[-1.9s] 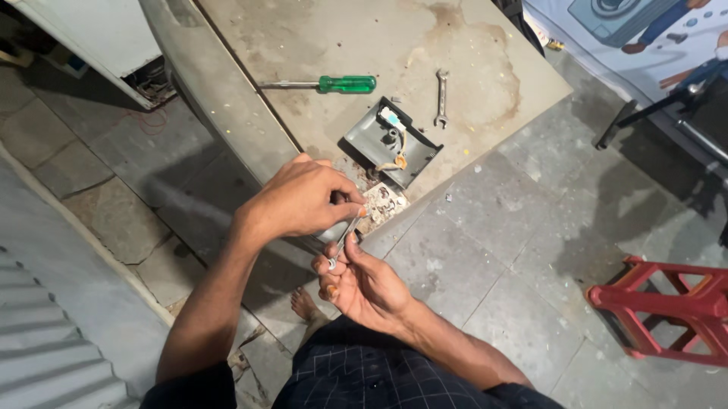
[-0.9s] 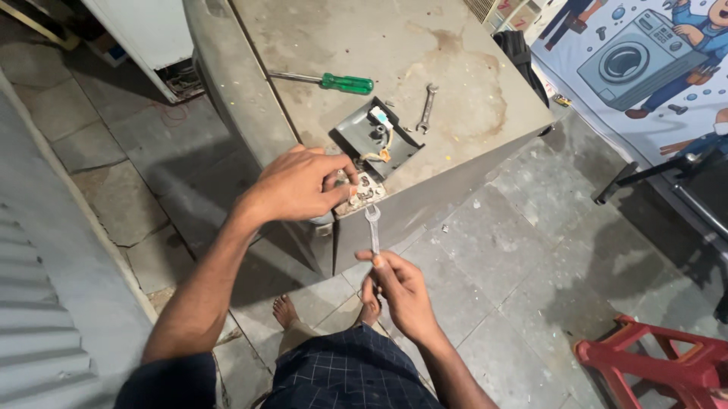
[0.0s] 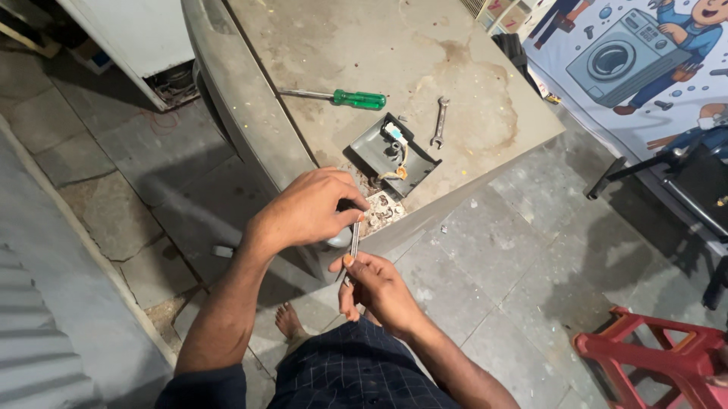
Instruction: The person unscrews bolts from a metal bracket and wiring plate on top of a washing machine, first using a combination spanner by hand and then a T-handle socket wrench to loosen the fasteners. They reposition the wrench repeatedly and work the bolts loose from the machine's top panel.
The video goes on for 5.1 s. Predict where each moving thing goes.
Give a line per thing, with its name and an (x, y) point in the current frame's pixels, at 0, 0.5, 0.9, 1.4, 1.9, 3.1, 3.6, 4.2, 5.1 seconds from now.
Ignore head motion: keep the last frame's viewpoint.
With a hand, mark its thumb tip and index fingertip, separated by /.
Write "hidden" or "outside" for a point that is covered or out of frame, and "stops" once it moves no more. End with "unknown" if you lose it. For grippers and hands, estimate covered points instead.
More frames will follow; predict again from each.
silver combination spanner: (355, 244) (362, 254) (364, 250) (368, 255) (356, 258) (354, 249) (348, 243) (345, 239) (397, 267)
left hand: (357, 217)/(363, 207) (369, 221)/(367, 218) (362, 233)/(364, 220) (357, 245)/(359, 225) (347, 240)/(348, 227) (361, 214)/(367, 203) (357, 214)/(363, 206) (358, 213)/(364, 203) (361, 222)/(364, 215)
right hand: (351, 258)/(334, 271) (360, 260)/(344, 283) (371, 242)/(370, 275) (372, 255)/(380, 286) (360, 257)/(364, 288) (354, 256)/(335, 254) (349, 250)/(330, 250) (350, 243)/(330, 251) (412, 276)/(400, 298)

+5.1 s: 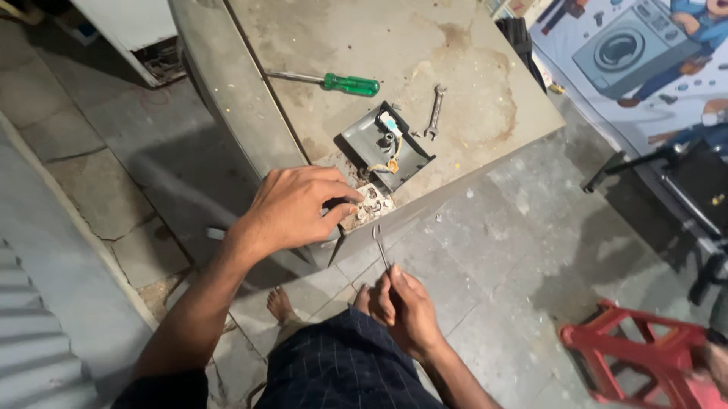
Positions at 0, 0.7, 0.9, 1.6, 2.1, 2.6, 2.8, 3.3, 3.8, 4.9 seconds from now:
silver combination spanner: (383, 254) (330, 225) (327, 224) (327, 224) (330, 228) (322, 234) (325, 233) (332, 234) (332, 243) (329, 232)
left hand: (347, 208)/(351, 201) (341, 196)/(345, 186) (340, 194)/(341, 189) (346, 196)/(345, 194) (341, 202)/(344, 200) (334, 207)/(337, 205) (333, 213)/(336, 206) (317, 252)/(336, 213) (331, 259)/(330, 215) (339, 208)/(347, 197)
right hand: (398, 265)/(384, 286) (323, 237)/(303, 236) (321, 232)/(295, 240) (329, 226)/(306, 241) (337, 225)/(317, 254) (335, 229)/(306, 242) (337, 225)/(314, 253) (335, 230)/(323, 272) (342, 237)/(333, 274) (320, 246)/(303, 250)

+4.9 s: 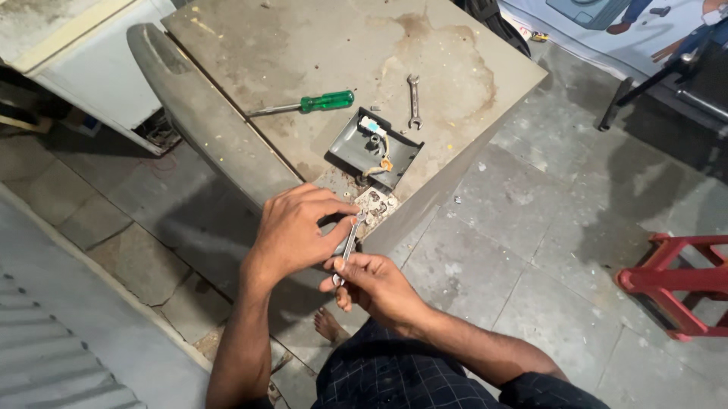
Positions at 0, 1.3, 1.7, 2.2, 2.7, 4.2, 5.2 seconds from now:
silver combination spanner: (348, 248) (358, 236) (355, 233) (360, 229) (339, 230) (316, 239) (310, 248)
left hand: (350, 223)/(354, 210) (360, 209)/(356, 203) (354, 210)/(349, 204) (359, 214)/(351, 208) (344, 207)/(332, 207) (328, 214)/(325, 203) (328, 213)/(320, 205)
right hand: (343, 263)/(329, 271) (358, 241)/(344, 260) (362, 223)/(350, 245) (368, 222)/(378, 246) (347, 245)/(331, 249) (307, 248)/(290, 261) (306, 245)/(298, 261)

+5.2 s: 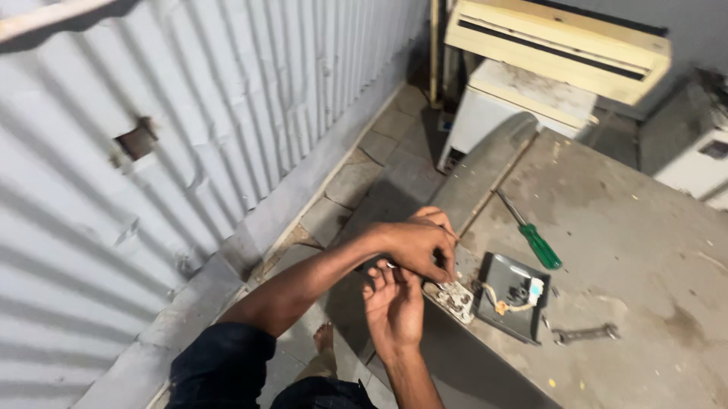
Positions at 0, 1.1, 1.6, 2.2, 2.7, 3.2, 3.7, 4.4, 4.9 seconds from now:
silver combination spanner: (407, 273) (414, 307) (423, 301) (430, 293) (426, 300) (451, 353) (492, 354) (420, 308) (427, 288)
left hand: (442, 284)/(447, 277) (444, 296)/(447, 288) (447, 300)/(454, 298) (449, 302)/(464, 307) (451, 308)/(468, 314) (449, 314)/(460, 304) (452, 304)/(477, 309) (457, 301)/(470, 306) (460, 300)/(474, 305)
right hand: (409, 269)/(395, 264) (405, 311)/(380, 310) (416, 299)/(395, 298) (430, 289)/(402, 260) (420, 297)/(391, 284) (454, 374)/(438, 408) (522, 377)/outside (405, 302)/(385, 291) (423, 285)/(395, 264)

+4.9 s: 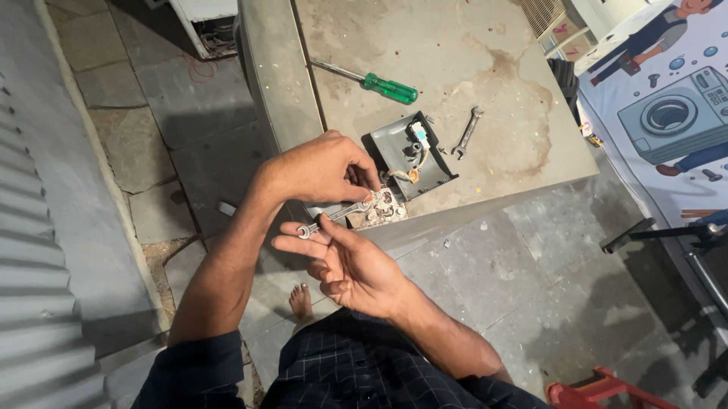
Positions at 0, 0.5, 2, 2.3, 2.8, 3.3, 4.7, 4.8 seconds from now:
silver combination spanner: (334, 216) (347, 228) (450, 132) (431, 154) (405, 187) (395, 158) (401, 176) (401, 175)
dark grey plastic cover with wiring: (409, 156) (409, 156) (409, 156) (409, 156) (409, 156) (374, 141) (389, 142) (389, 142)
left hand: (364, 196)/(375, 187) (365, 199)/(373, 189) (361, 205)/(357, 197) (368, 209)/(367, 188) (364, 204)/(358, 199) (358, 209)/(365, 199) (368, 209)/(359, 202) (368, 210)/(359, 196)
right hand: (329, 217)/(289, 227) (339, 241)/(318, 261) (482, 110)/(473, 104) (471, 138)/(464, 128) (416, 180)/(417, 179) (415, 163)/(413, 153) (428, 159)/(422, 151) (427, 159)/(421, 151)

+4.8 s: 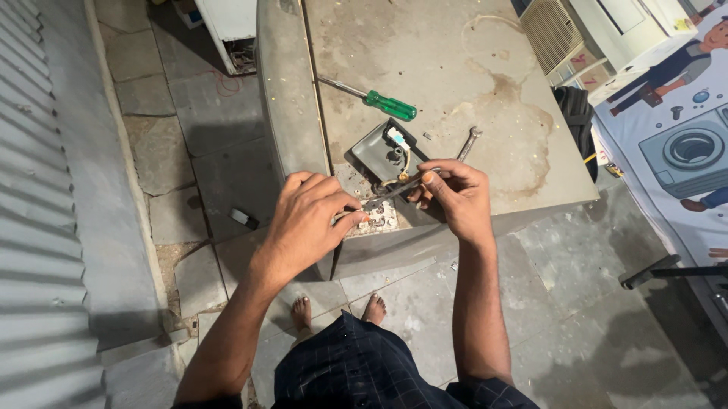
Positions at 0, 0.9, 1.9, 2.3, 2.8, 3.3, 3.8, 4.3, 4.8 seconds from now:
silver combination spanner: (400, 190) (410, 178) (395, 183) stops
left hand: (364, 220)/(356, 206) (572, 349)/(568, 323) (359, 218)/(354, 206) (355, 217)/(360, 210) (351, 217)/(361, 209) (359, 215)/(353, 206) (357, 217)/(354, 207) stops
right hand: (426, 175)/(421, 167) (437, 164)/(431, 157) (416, 168)/(411, 161) stops

